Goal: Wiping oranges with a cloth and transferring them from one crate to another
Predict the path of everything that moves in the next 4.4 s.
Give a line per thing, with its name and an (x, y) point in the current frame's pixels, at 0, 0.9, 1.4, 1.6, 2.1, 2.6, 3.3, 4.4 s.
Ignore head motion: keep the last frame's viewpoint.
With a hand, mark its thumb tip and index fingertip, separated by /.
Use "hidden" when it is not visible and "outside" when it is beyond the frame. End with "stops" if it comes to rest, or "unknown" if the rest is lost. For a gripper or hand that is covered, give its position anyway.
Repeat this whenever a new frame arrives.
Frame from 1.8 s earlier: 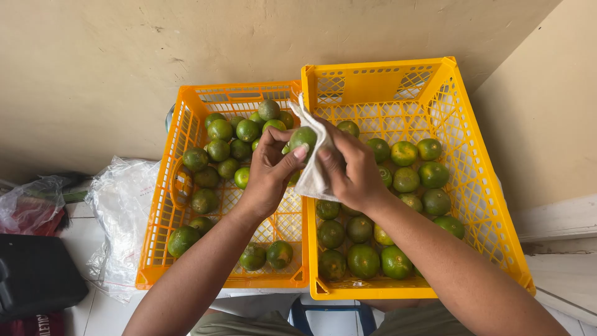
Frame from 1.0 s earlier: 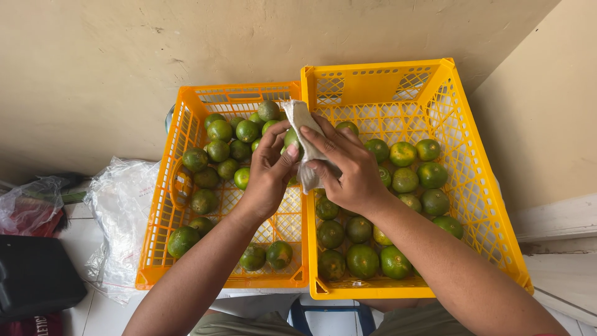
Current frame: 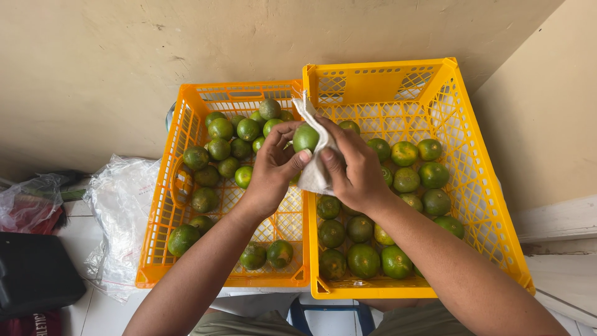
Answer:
dark green orange: (305, 139) (300, 138) (301, 138) (302, 134) (290, 135) (289, 136) (300, 142) (304, 136)
white printed cloth: (317, 159) (313, 147) (320, 147) (318, 149) (308, 147) (305, 137) (314, 155) (318, 158)
left hand: (307, 149)/(302, 125) (300, 144)/(300, 124) (300, 146)/(298, 128) (294, 143)/(291, 120) (287, 141)/(286, 119) (294, 139)/(284, 123) (305, 149)/(293, 132) (293, 142)/(297, 128)
right hand: (327, 145)/(316, 113) (319, 150)/(307, 119) (315, 156)/(311, 117) (316, 149)/(316, 112) (315, 145)/(302, 117) (312, 152)/(301, 125) (323, 149)/(313, 116) (332, 141)/(319, 116)

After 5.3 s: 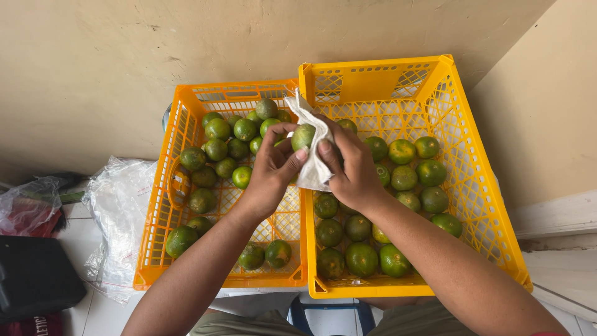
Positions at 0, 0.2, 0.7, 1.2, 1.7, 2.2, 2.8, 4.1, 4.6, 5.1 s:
dark green orange: (303, 138) (290, 137) (289, 140) (300, 139) (300, 141) (279, 125) (243, 114) (291, 129) (307, 146) (313, 141)
white printed cloth: (315, 154) (305, 144) (302, 144) (320, 151) (323, 152) (333, 132) (297, 169) (314, 225) stops
left hand: (303, 152)/(297, 130) (293, 145)/(285, 133) (294, 146)/(290, 132) (303, 149)/(296, 117) (301, 149)/(296, 118) (281, 131)/(272, 106) (244, 119)/(223, 100) (293, 141)/(278, 117) (321, 169)/(295, 136) (314, 151)/(303, 131)
right hand: (325, 140)/(313, 109) (309, 151)/(295, 120) (311, 153)/(295, 125) (300, 173)/(307, 119) (300, 172)/(304, 122) (355, 112)/(352, 109) (299, 216)/(288, 210) (318, 153)/(313, 160) (313, 137)/(307, 137) (310, 146)/(311, 139)

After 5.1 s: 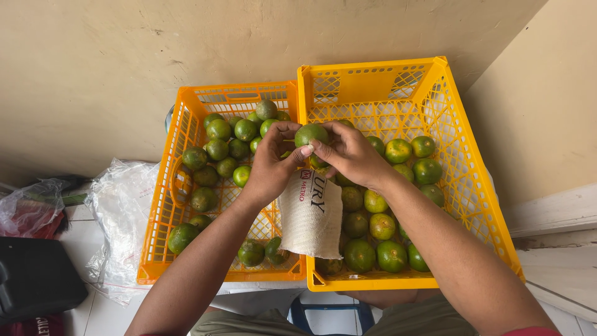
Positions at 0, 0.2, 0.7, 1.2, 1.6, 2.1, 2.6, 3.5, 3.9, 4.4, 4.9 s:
dark green orange: (312, 138) (313, 138) (368, 111) (367, 125) stops
bright green orange: (243, 176) (243, 176) (243, 176) (243, 176) (243, 176) (243, 176) (243, 176) (243, 176) (238, 172) (232, 167) (226, 162)
left hand: (312, 147)/(301, 128) (313, 147)/(301, 129) (355, 152)/(350, 131) (354, 170)/(358, 137) (356, 172)/(354, 143) (353, 170)/(350, 140) (355, 170)/(348, 140) (323, 118)/(327, 100) (238, 170)/(237, 158) (249, 190)/(239, 168) (244, 169)/(217, 156)
right hand: (308, 142)/(309, 136) (311, 142)/(312, 135) (364, 114)/(379, 100) (365, 120)/(379, 117) (369, 122)/(377, 115) (365, 129)/(375, 119) (365, 130)/(375, 116) (347, 121)/(354, 106) (253, 157)/(247, 139) (261, 184)/(248, 165) (250, 168)/(250, 147)

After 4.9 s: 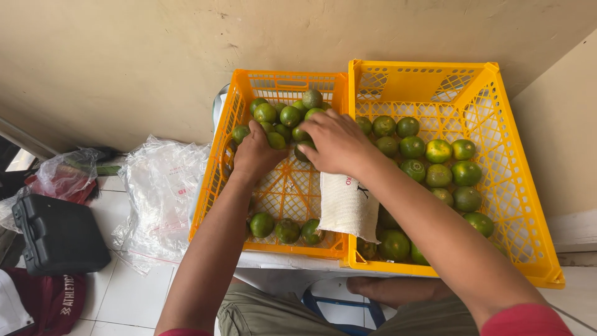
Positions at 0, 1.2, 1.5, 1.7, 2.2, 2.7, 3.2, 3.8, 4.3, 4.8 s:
white printed cloth: (349, 201) (403, 131) (389, 131) (391, 136) (390, 151) (386, 147) (391, 146) (379, 142) (387, 150) (389, 152)
bright green orange: (275, 141) (386, 118) (374, 120) (376, 123) (373, 122) (371, 121) (377, 125) (364, 125) (374, 125) (381, 124)
left hand: (289, 151)/(264, 136) (384, 122)/(380, 103) (374, 124)/(377, 101) (379, 129)/(380, 102) (373, 127)/(377, 106) (366, 127)/(365, 116) (367, 127)/(368, 117) (350, 124)/(361, 121) (361, 126)/(366, 115) (376, 135)/(372, 111)
right hand: (302, 147)/(302, 129) (417, 112)/(409, 113) (396, 126)/(387, 117) (394, 128)/(397, 115) (392, 132)/(392, 103) (390, 129)/(385, 112) (402, 125)/(390, 105) (377, 141)/(377, 112) (387, 135)/(386, 108) (399, 129)/(391, 106)

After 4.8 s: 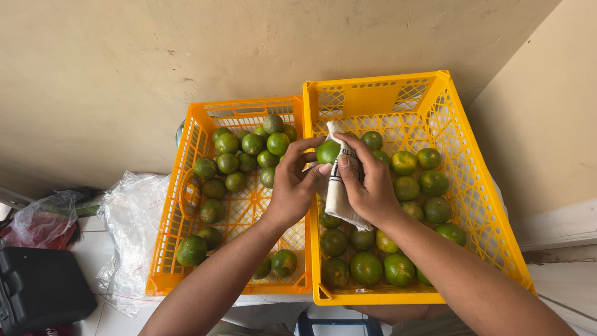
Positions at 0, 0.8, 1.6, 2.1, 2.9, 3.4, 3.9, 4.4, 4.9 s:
white printed cloth: (341, 180) (332, 172) (336, 182) (333, 176) (331, 176) (334, 174) (337, 182) stops
bright green orange: (328, 153) (316, 154) (323, 152) (320, 154) (319, 153) (321, 151) (325, 156) stops
left hand: (328, 164)/(321, 139) (314, 155)/(318, 138) (323, 161)/(322, 135) (317, 158)/(324, 145) (315, 156)/(320, 142) (317, 160)/(317, 137) (317, 158)/(322, 146) (326, 164)/(328, 137) (327, 162)/(328, 139)
right hand: (343, 158)/(335, 135) (328, 170)/(319, 143) (334, 166)/(332, 130) (337, 162)/(324, 134) (335, 160)/(323, 132) (339, 161)/(334, 137) (342, 157)/(330, 136) (346, 156)/(334, 133) (349, 154)/(334, 133)

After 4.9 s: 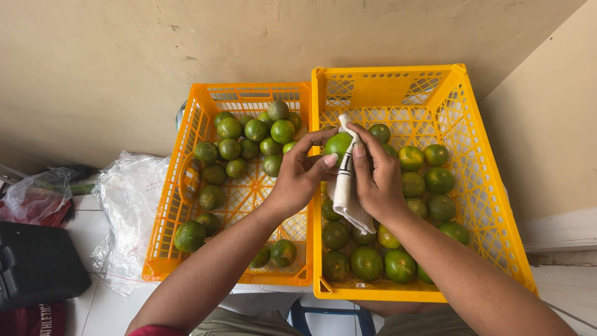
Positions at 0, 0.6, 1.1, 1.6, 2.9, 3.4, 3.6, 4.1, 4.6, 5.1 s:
bright green orange: (339, 147) (335, 145) (334, 146) (333, 147) (324, 153) (323, 147) (332, 149) (329, 146) (328, 154) (330, 146)
left hand: (335, 153)/(337, 130) (334, 154)/(336, 128) (336, 158)/(325, 124) (332, 159)/(337, 128) (309, 141)/(322, 138) (307, 140)/(321, 134) (324, 149)/(331, 133) (315, 144)/(324, 131) (316, 146)/(324, 139) (316, 145)/(321, 128)
right hand: (360, 146)/(346, 123) (351, 151)/(343, 125) (355, 151)/(343, 125) (354, 153)/(345, 125) (331, 167)/(328, 137) (333, 165)/(329, 135) (345, 161)/(342, 131) (341, 160)/(338, 128) (336, 164)/(332, 133) (340, 165)/(346, 131)

